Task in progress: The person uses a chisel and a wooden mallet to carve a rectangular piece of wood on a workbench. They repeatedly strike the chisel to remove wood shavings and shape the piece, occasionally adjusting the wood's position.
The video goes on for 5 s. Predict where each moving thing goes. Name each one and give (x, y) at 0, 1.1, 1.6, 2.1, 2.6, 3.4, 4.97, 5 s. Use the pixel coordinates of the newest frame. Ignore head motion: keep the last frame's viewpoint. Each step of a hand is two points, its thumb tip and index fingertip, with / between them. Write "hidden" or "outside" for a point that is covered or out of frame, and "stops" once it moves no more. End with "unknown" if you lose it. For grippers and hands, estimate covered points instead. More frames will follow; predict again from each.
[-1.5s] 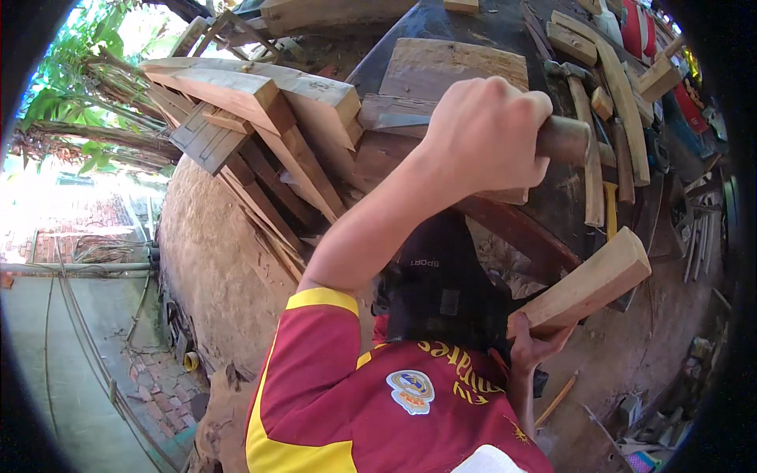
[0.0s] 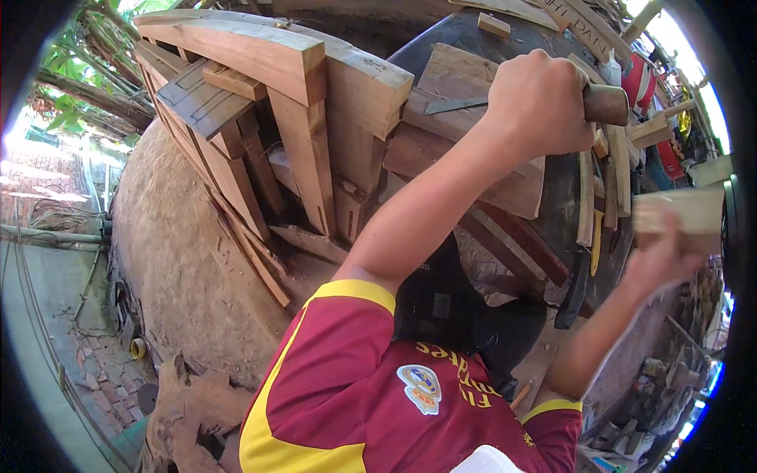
wooden-handled chisel: (532, 102) (526, 115) (520, 116) (511, 115) (513, 110) (511, 109) (528, 126) (529, 126)
curved wooden block mallet: (679, 221) (654, 231) (644, 200) (605, 164) (646, 218) (636, 174) (629, 260) (634, 262)
left hand: (575, 120)/(566, 102) (564, 133)/(559, 112) (562, 138)/(553, 117) (557, 132)/(546, 108) (552, 120)/(544, 105) (553, 124)/(544, 105) (555, 150)/(554, 132) (557, 149)/(555, 131)
right hand: (653, 208)/(685, 209) (627, 222)/(660, 231) (602, 219)/(645, 224) (576, 219)/(622, 202) (605, 208)/(649, 209) (585, 211)/(637, 208) (563, 280)/(606, 281) (569, 278)/(613, 281)

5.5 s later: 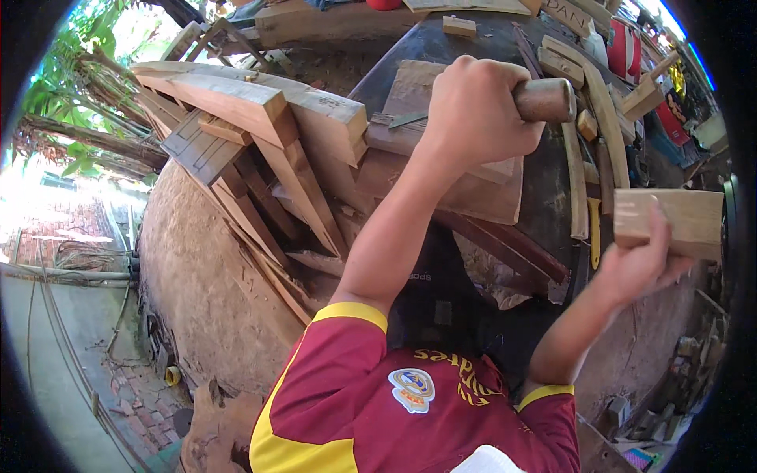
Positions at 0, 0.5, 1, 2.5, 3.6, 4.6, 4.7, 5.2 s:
wooden-handled chisel: (485, 108) (473, 111) (479, 132) (482, 101) (484, 114) (479, 113) (475, 118) (470, 126)
curved wooden block mallet: (669, 222) (645, 179) (578, 160) (649, 127) (629, 153) (594, 117) (629, 127) (642, 178)
left hand: (532, 115)/(515, 101) (520, 122)/(518, 100) (521, 146)/(516, 131) (528, 98)/(515, 84) (529, 121)/(518, 103) (526, 124)/(517, 105) (525, 126)/(516, 108) (514, 142)/(508, 128)
right hand: (643, 202)/(682, 213) (589, 203)/(635, 194) (545, 213)/(579, 171) (610, 174)/(662, 154) (589, 198)/(638, 177) (580, 193)/(626, 157) (595, 188)/(638, 162) (599, 204)/(639, 189)

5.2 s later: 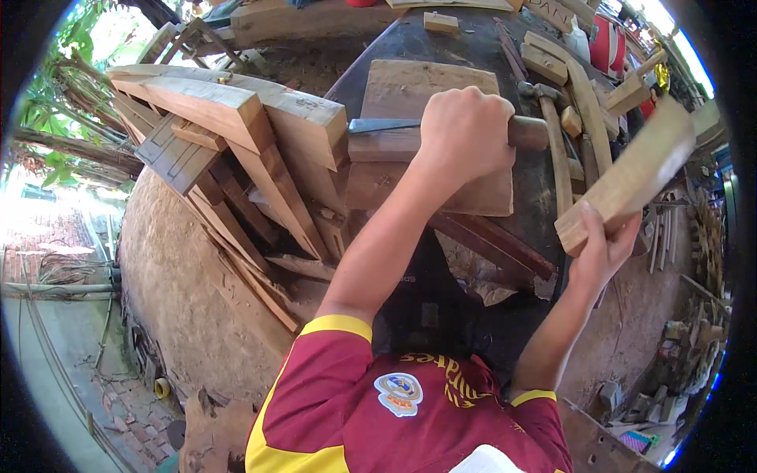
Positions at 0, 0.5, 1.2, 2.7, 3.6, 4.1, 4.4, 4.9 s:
wooden-handled chisel: (455, 128) (432, 317) (381, 264) (318, 232) (313, 228) (446, 221) (454, 204) (456, 189)
curved wooden block mallet: (629, 177) (553, 162) (548, 189) (538, 175) (538, 175) (538, 175) (537, 161) (639, 202)
rectangular dark wood workpiece: (409, 143) (409, 143) (409, 143) (408, 115) (384, 107) stops
left hand: (501, 143)/(495, 129) (445, 342)/(449, 327) (393, 279)/(382, 267) (342, 217)/(329, 197) (338, 209)/(330, 201) (503, 244)/(482, 234) (500, 218)/(485, 207) (489, 209)/(487, 187)
right hand: (586, 204)/(625, 188) (536, 226)/(571, 190) (527, 230)/(558, 195) (409, 151)/(420, 98) (423, 163)/(434, 116) (529, 241)/(553, 199) (533, 240)/(549, 191) (593, 267)/(635, 237)

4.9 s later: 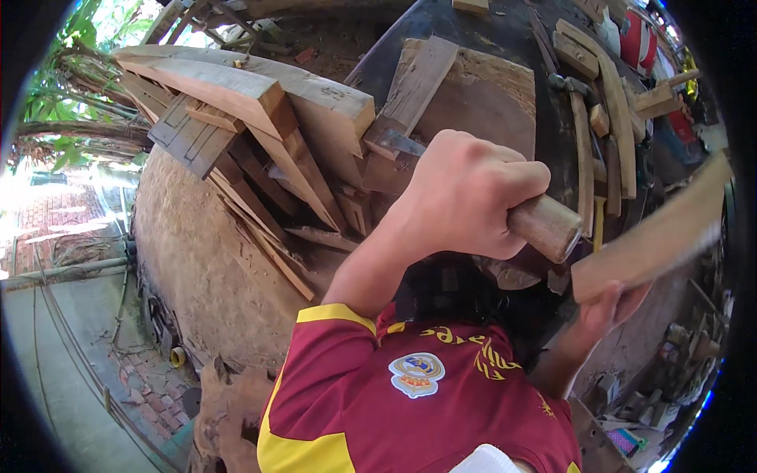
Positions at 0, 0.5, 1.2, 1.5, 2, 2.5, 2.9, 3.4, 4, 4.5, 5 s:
wooden-handled chisel: (485, 193) (488, 177) (489, 175) (489, 177) (478, 162) (509, 184) (467, 234) (432, 245) (428, 193) (425, 198) (478, 199)
curved wooden block mallet: (656, 236) (625, 213) (625, 311) (635, 320) (585, 225) (628, 272) (624, 247) (599, 212) (604, 217) (605, 218) (605, 226)
rectangular dark wood workpiece: (413, 96) (413, 96) (413, 96) (413, 96) (413, 96) (413, 96) (413, 96) (413, 96) (450, 102) (457, 112) (478, 135)
left hand: (515, 215)/(515, 195) (525, 204)/(520, 181) (521, 203)/(520, 180) (519, 207)/(520, 184) (511, 195)/(509, 170) (536, 222)/(542, 198) (501, 246)/(502, 224) (447, 239)/(458, 203) (454, 191)/(442, 165) (455, 205)/(475, 155) (500, 206)/(532, 176)
right hand: (605, 274)/(648, 251) (570, 239)/(639, 252) (571, 250)/(624, 262) (572, 258)/(620, 266) (546, 255)/(596, 247) (566, 267)/(617, 272) (566, 269)/(609, 259) (555, 258)/(589, 220) (551, 256)/(588, 219) (552, 255)/(590, 219) (546, 262)/(587, 232)

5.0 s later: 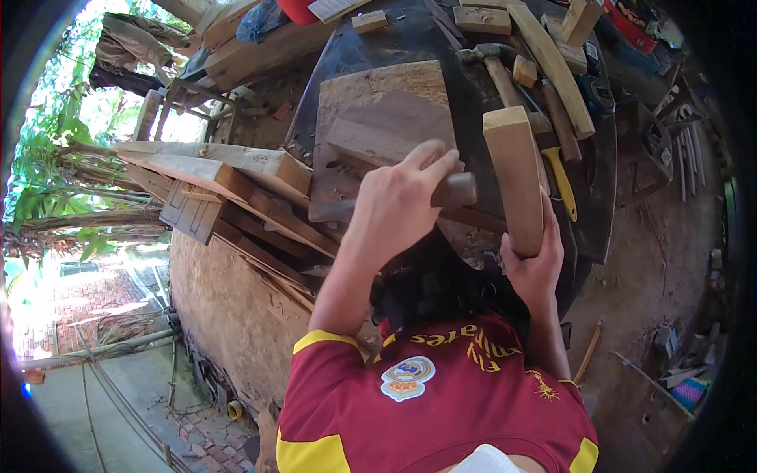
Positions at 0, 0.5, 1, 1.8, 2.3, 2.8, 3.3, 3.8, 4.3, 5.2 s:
wooden-handled chisel: (405, 200) (384, 196) (388, 227) (497, 230) (504, 212) (489, 180) (512, 214) (510, 201) (508, 190) (507, 187)
curved wooden block mallet: (516, 177) (516, 178) (513, 180) (524, 167) (601, 182) (608, 215) (665, 281) (670, 281) (697, 305) (665, 277)
rectangular dark wood workpiece: (381, 145) (374, 162) (366, 171) stops
left hand: (431, 199)/(451, 159) (419, 189)/(429, 156) (421, 228)/(431, 195) (526, 266)/(536, 239) (541, 233)/(539, 210) (531, 199)/(526, 180) (546, 240)/(545, 215) (547, 222)/(543, 201) (547, 205)/(537, 187) (549, 206)/(542, 187)
right hand: (513, 237)/(545, 190) (512, 239)/(541, 191) (513, 239)/(540, 190) (509, 239)/(544, 190) (556, 240)/(586, 216) (589, 252)/(636, 251) (631, 264)/(663, 278) (637, 266)/(666, 275) (673, 266)/(696, 283) (612, 253)/(653, 264)

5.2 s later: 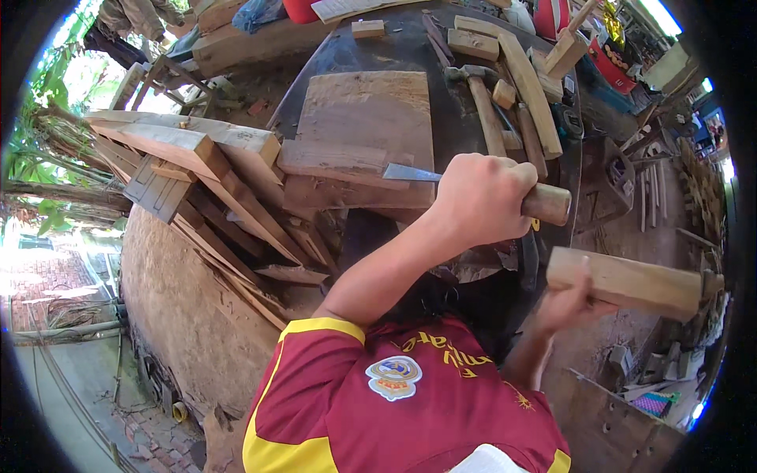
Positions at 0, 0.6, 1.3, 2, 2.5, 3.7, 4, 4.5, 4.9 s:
wooden-handled chisel: (480, 189) (476, 190) (478, 189) (445, 187) (471, 224) (472, 172) (472, 176) (449, 167) (487, 183)
curved wooden block mallet: (625, 281) (613, 243) (534, 221) (608, 254) (598, 243) (633, 214) (580, 217) (538, 234) (617, 279)
left hand: (517, 210)/(512, 191) (511, 207)/(509, 190) (499, 188)/(486, 186) (471, 195)/(461, 191) (496, 255)/(503, 233) (512, 190)/(505, 169) (512, 195)/(506, 176) (492, 187)/(484, 170) (521, 210)/(520, 191)
right hand: (572, 260)/(612, 272) (558, 262)/(592, 258) (524, 270)/(574, 239) (560, 259)/(595, 257) (539, 266)/(578, 255) (586, 238)/(617, 235) (561, 250)/(600, 246) (523, 253)/(557, 241) (572, 265)/(605, 264)

